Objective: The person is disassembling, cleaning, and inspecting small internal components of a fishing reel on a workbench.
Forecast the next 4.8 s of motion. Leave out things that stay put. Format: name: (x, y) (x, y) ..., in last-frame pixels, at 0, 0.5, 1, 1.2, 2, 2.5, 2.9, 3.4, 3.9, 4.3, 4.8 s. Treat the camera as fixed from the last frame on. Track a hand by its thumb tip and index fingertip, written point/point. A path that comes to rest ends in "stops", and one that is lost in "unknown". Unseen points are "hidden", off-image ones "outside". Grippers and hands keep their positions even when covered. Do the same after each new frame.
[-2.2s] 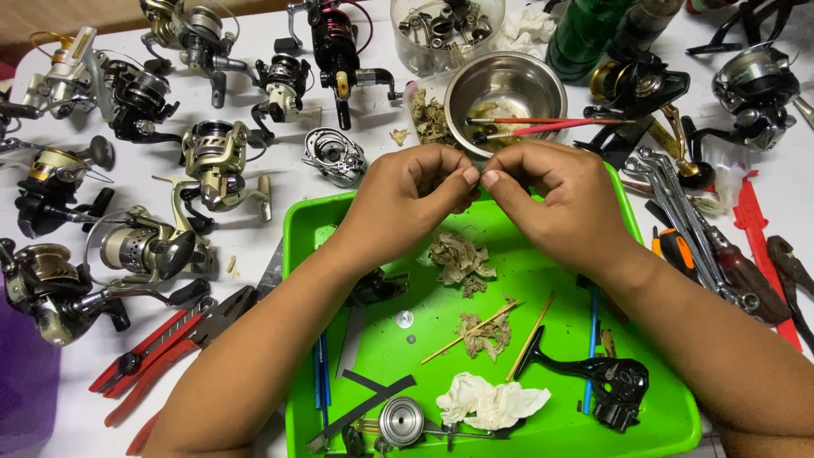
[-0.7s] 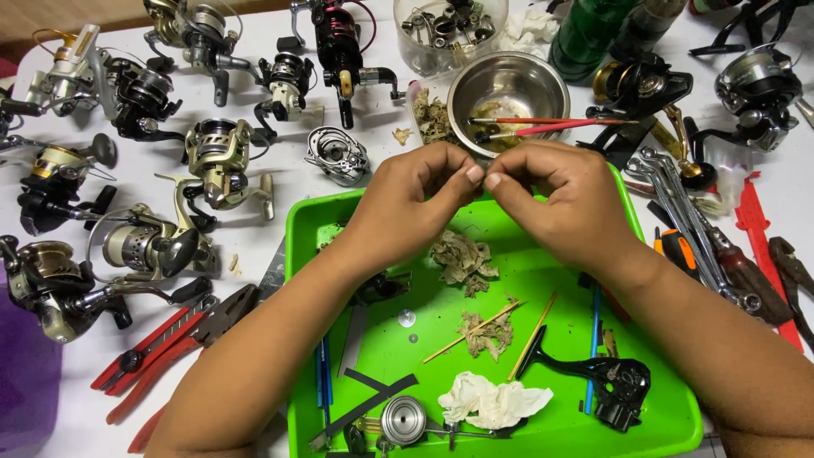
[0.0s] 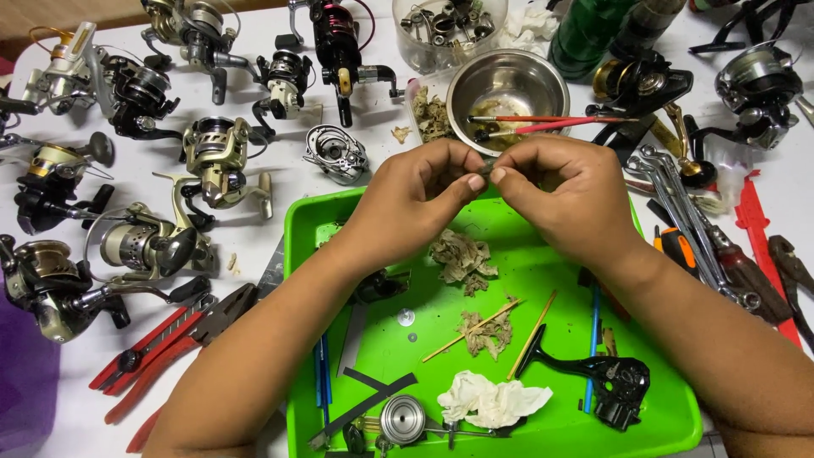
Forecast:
left hand: (478, 178)/(483, 174) (477, 169)/(479, 176) (475, 161)/(477, 168) (478, 173)/(481, 170) (476, 168)/(482, 177) stops

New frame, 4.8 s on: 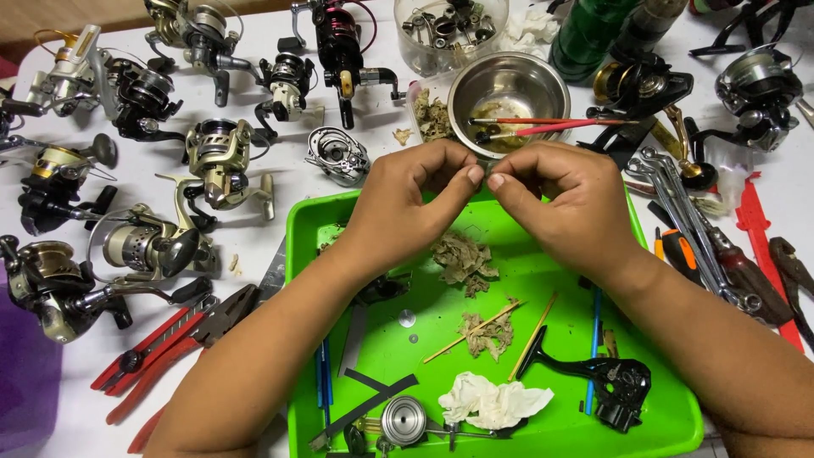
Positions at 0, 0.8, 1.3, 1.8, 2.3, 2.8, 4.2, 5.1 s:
right hand: (495, 173)/(494, 179) (496, 176)/(496, 183) (493, 181)/(493, 185) (489, 185)/(493, 191) (492, 184)/(493, 189) (492, 186)/(493, 190) (493, 189)/(498, 193) (497, 167)/(492, 162)

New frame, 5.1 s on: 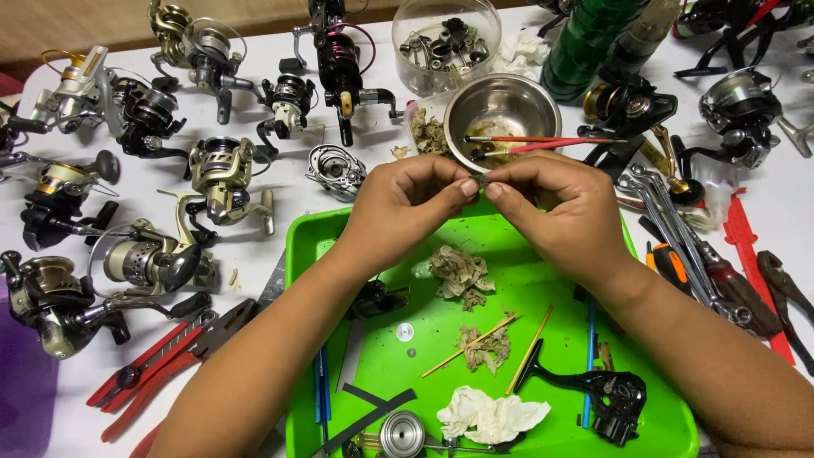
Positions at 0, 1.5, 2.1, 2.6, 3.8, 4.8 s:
tiny metal reel part: (478, 183) (479, 193) (478, 193) (463, 169) (476, 187) (464, 164)
small dark sandpaper piece: (482, 181) (481, 186) (482, 187) (493, 178) (490, 258) (490, 258)
left hand: (468, 186)/(471, 188) (469, 189)/(476, 196) (469, 192)/(476, 195) (460, 176)/(463, 174) (468, 189)/(471, 177) (460, 173)/(461, 158)
right hand: (492, 185)/(487, 180) (487, 200)/(485, 205) (487, 199)/(485, 202) (503, 180)/(497, 184) (485, 194)/(487, 203) (511, 294)/(493, 288)

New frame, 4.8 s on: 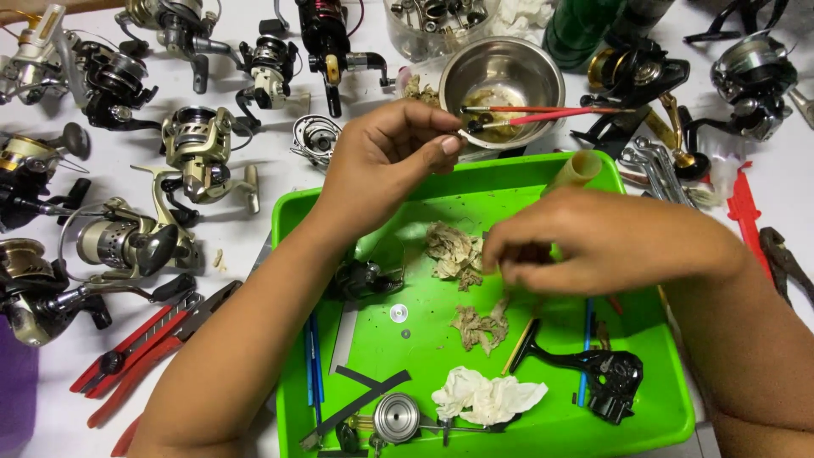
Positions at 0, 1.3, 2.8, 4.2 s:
thin wooden skewer: hidden (580, 68) (624, 142) (606, 66)
tiny metal reel part: (460, 135) (474, 149) (466, 143) (465, 138)
left hand: (456, 146)/(457, 129) (464, 162)/(469, 147) (457, 151)/(457, 144) (458, 150)/(462, 132)
right hand: (510, 274)/(490, 268) (522, 122)/(524, 97) (501, 154)/(520, 134) (527, 133)/(523, 111)

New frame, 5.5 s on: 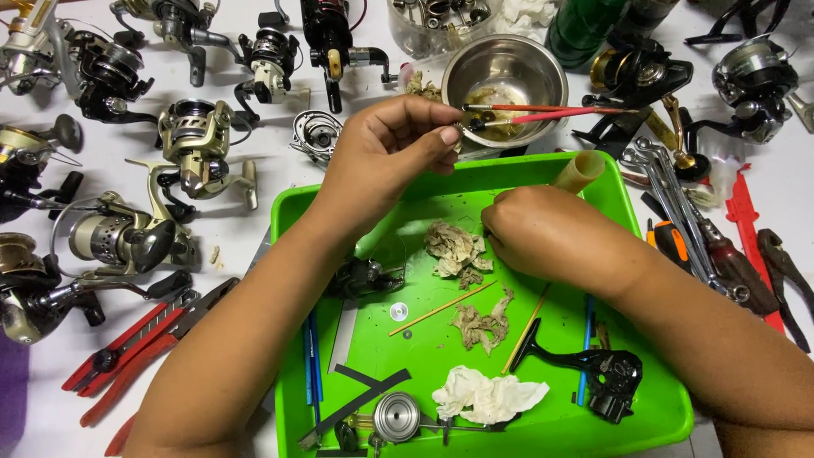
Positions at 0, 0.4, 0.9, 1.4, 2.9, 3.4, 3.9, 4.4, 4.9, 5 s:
tiny metal reel part: (459, 126) (455, 121) (456, 121) (456, 121) (478, 135) (478, 148) (480, 156) stops
small dark sandpaper piece: hidden hidden hidden hidden (495, 125) (484, 152) (487, 158) stops
left hand: (456, 136)/(460, 121) (452, 132)/(454, 116) (451, 130)/(454, 115) (453, 130)/(455, 116) (468, 147)/(473, 132) (471, 152)/(474, 145) (474, 158)/(477, 152) (472, 158)/(476, 156) stops
right hand: (499, 232)/(514, 238) (500, 234)/(505, 233) (506, 232)/(504, 235) (510, 236)/(502, 236) (507, 136)/(517, 124) (491, 159)/(493, 147) (493, 160)/(498, 150) (489, 165)/(494, 159) stops

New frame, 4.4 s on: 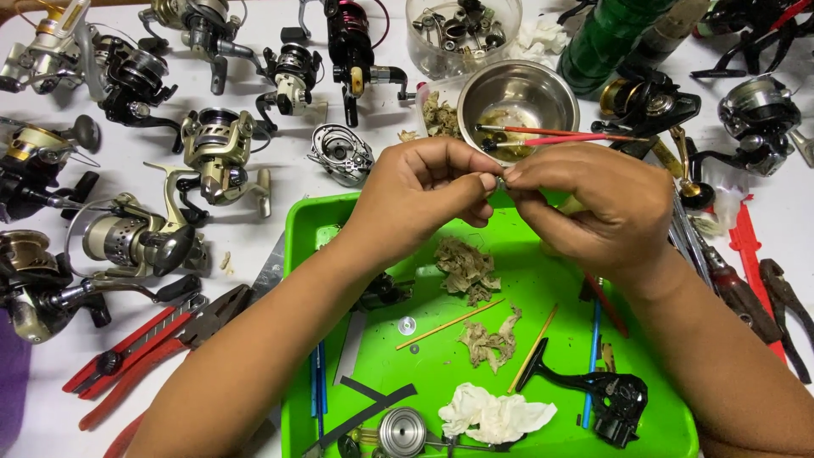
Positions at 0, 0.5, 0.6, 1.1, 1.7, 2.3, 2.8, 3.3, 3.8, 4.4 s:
small dark sandpaper piece: (502, 183) (503, 186) (503, 186) (504, 186) (504, 191) (503, 190) (504, 190) (502, 188) (525, 163) (510, 164)
right hand: (508, 188)/(514, 183) (508, 190)/(515, 185) (509, 190)/(515, 186) (507, 186)/(514, 187) (513, 187)/(515, 184) (510, 190)/(515, 187) (510, 194)/(516, 190) (510, 191)/(513, 187) (533, 175)/(543, 164) (520, 171)/(524, 151)

